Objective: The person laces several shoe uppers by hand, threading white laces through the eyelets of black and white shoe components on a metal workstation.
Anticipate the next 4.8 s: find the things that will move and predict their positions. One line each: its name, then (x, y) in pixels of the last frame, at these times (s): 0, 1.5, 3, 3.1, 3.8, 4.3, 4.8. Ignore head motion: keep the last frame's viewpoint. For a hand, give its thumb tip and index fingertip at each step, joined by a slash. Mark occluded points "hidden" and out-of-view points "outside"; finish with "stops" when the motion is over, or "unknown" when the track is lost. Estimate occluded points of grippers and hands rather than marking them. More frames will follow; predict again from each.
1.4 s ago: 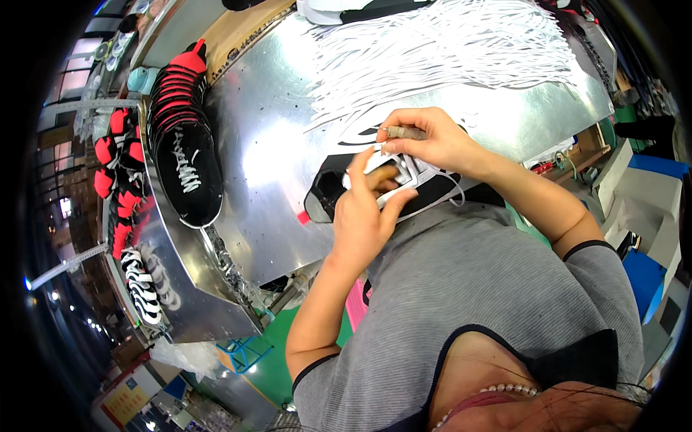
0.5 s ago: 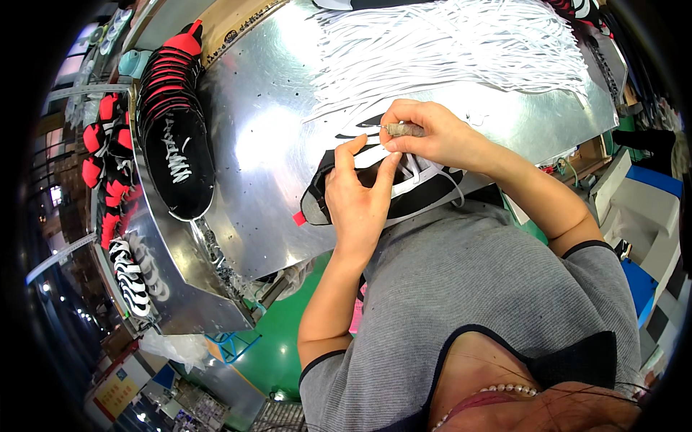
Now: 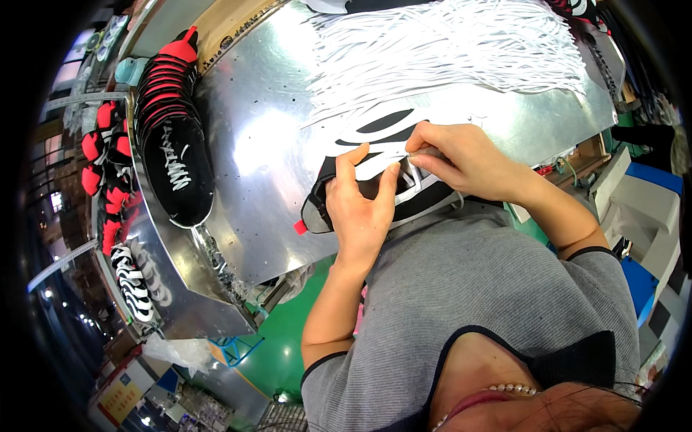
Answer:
black and white shoe upper: (381, 176) (406, 155) (415, 146) (404, 142) (392, 152) stops
white shoelace: (409, 173) (415, 152) (437, 147) (424, 159) (417, 138) (429, 140) (428, 136)
tape-wrapped lacing awl: (419, 152) (425, 107) (468, 177) (459, 205) (443, 128) (461, 133) (453, 128)
left hand: (396, 167)/(367, 151) (370, 185)/(372, 159) (420, 176)/(420, 162) (405, 171)/(401, 157) (415, 172)/(397, 153) (419, 177)/(399, 151) (422, 165)/(404, 153)
right hand: (415, 160)/(420, 151) (419, 113)/(420, 103) (442, 188)/(442, 188) (440, 223)/(439, 218) (425, 137)/(424, 131) (438, 143)/(437, 137) (432, 132)/(432, 118)

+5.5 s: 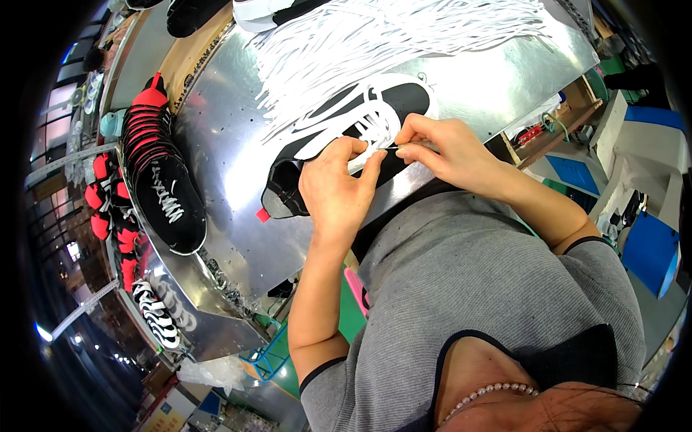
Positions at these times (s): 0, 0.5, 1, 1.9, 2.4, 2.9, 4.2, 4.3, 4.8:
black and white shoe upper: (350, 140) (354, 157) (356, 155) (356, 158) (356, 176) (346, 172) (350, 169) (351, 168) (339, 151)
white shoelace: (374, 127) (377, 137) (380, 163) (378, 156) (370, 169) (357, 166) (372, 163) (375, 158) (343, 135)
tape-wrapped lacing awl: (411, 146) (396, 156) (463, 115) (411, 125) (382, 132) (359, 134) (357, 134) (382, 121) (380, 115)
left hand: (382, 155)/(360, 152) (381, 166)/(370, 163) (372, 180)/(370, 176) (377, 187)/(374, 181) (351, 171)/(309, 147) (335, 158)/(317, 144) (354, 169)/(332, 142) (356, 164)/(335, 139) (335, 161)/(309, 127)
right hand: (404, 152)/(410, 146) (397, 161)/(405, 152) (449, 124)/(444, 110) unknown

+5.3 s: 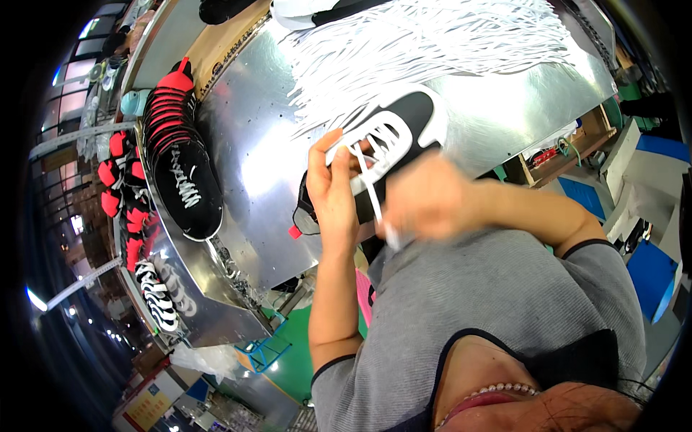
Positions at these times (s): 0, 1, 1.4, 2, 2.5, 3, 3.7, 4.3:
black and white shoe upper: (370, 153) (356, 164) (358, 158) (361, 163) (371, 169) (378, 172) (376, 178) (368, 180)
white shoelace: (370, 178) (369, 151) (377, 144) (377, 153) (392, 153) (386, 164) stops
tape-wrapped lacing awl: (407, 135) (403, 151) (417, 171) (404, 170) (404, 107) (403, 129) (407, 163) (417, 155)
left hand: (348, 148)/(346, 131) (379, 182)/(367, 169) (383, 177)/(366, 170) (390, 188)/(384, 172) (393, 202)/(380, 203) (388, 208)/(370, 214) (373, 194)/(361, 190) (378, 196)/(368, 190)
right hand: (396, 218)/(393, 219) (377, 161)/(386, 161) (406, 177)/(412, 166) (399, 176)/(408, 172) (392, 116)/(391, 107) (386, 142)/(388, 129) (410, 170)/(406, 161) (414, 161)/(411, 155)

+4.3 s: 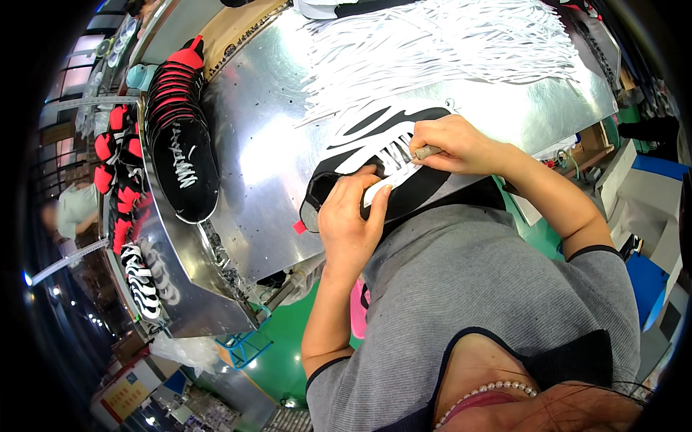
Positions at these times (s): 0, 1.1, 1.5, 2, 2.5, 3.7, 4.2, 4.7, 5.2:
black and white shoe upper: (381, 167) (235, 204) (188, 177) (182, 158) stops
white shoelace: (396, 156) (217, 181) (190, 187) (183, 161) stops
tape-wrapped lacing awl: (426, 152) (413, 83) (404, 122) (410, 104) hidden hidden hidden hidden hidden
stack of black and white shoe uppers: (346, 6) (346, 6) (346, 6) (346, 6) (346, 6) outside outside hidden (285, 4)
left hand: (384, 189)/(375, 181) (273, 199)/(252, 175) (206, 132)/(195, 142) (283, 91)/(263, 66) (369, 1)/outside unknown
right hand: (422, 158)/(420, 151) (404, 93)/(397, 96) (396, 133)/(391, 125) (403, 112)/(396, 111) outside outside unknown

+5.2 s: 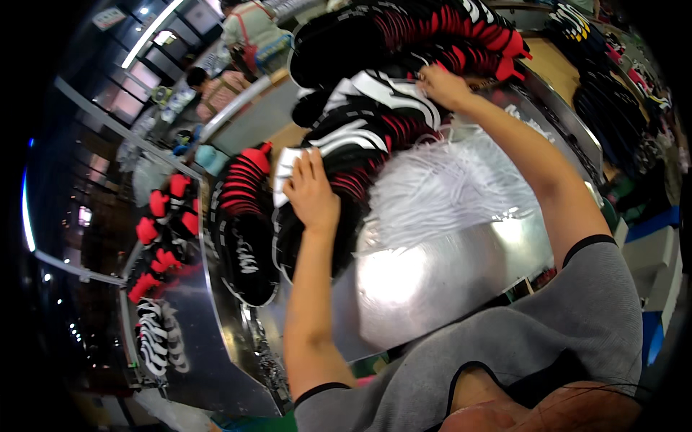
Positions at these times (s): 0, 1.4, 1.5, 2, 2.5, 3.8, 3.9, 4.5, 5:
tape-wrapped lacing awl: hidden hidden hidden (449, 289) (449, 275) (473, 295) (475, 298) (472, 303) (474, 293)
stack of black and white shoe uppers: (351, 151) (378, 212) stops
black and white shoe upper: hidden (400, 304) (403, 299) (404, 308) (406, 300) (420, 286) (422, 288) (418, 292) (409, 292)
white shoelace: hidden (589, 314) (541, 335) (436, 301) (436, 295) (436, 287) (438, 288) (437, 297) (446, 306)
left hand: (321, 187)/(315, 154) (334, 337)/(345, 300) (344, 323)/(353, 303) (386, 334)/(376, 319) (402, 274)/(421, 280) (420, 276)/(438, 279) (424, 279)/(441, 281) (419, 288)/(434, 287) (422, 286)/(427, 282)

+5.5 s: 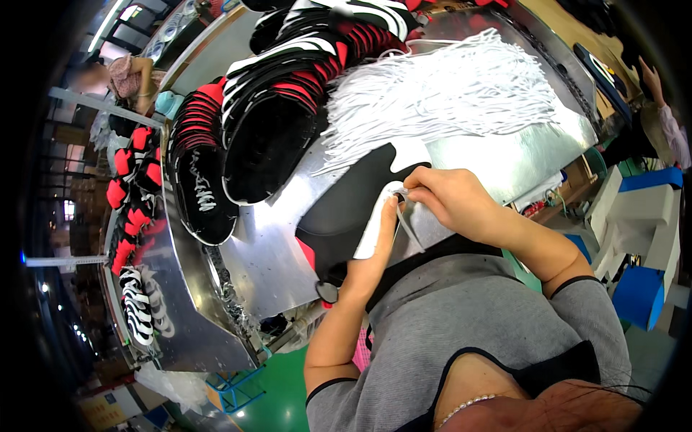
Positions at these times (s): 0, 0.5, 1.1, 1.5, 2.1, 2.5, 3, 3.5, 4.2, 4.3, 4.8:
tape-wrapped lacing awl: (409, 192) (409, 194) (409, 197) (409, 198) (459, 194) (393, 165) (414, 202) (424, 186) (439, 162) stops
black and white shoe upper: (368, 218) (328, 212) (355, 210) (347, 198) (361, 206) (362, 214) (364, 203) (369, 205) (361, 204) (358, 213) (365, 212)
white shoelace: (404, 220) (377, 222) (378, 207) (380, 194) (434, 216) (408, 199) (386, 183) (384, 178) (417, 228) (412, 236) (402, 233)
left hand: (393, 203)/(393, 190) (348, 205)/(363, 203) (380, 234)/(369, 215) (371, 218)/(365, 206) (371, 221)/(365, 211) (381, 201)/(372, 196) (384, 195)/(370, 208) (392, 216)/(387, 202) (378, 221)/(381, 222) (378, 217)/(383, 223) (376, 222)/(377, 221)
right hand: (414, 196)/(414, 184) (423, 160)/(418, 154) (417, 135)/(417, 129) (388, 210)/(395, 214) (440, 209)/(439, 205) (377, 177)/(376, 170) (412, 206)/(415, 203) (406, 206)/(405, 192) (415, 186)/(421, 154) (410, 193)/(415, 158) (416, 184)/(420, 163)

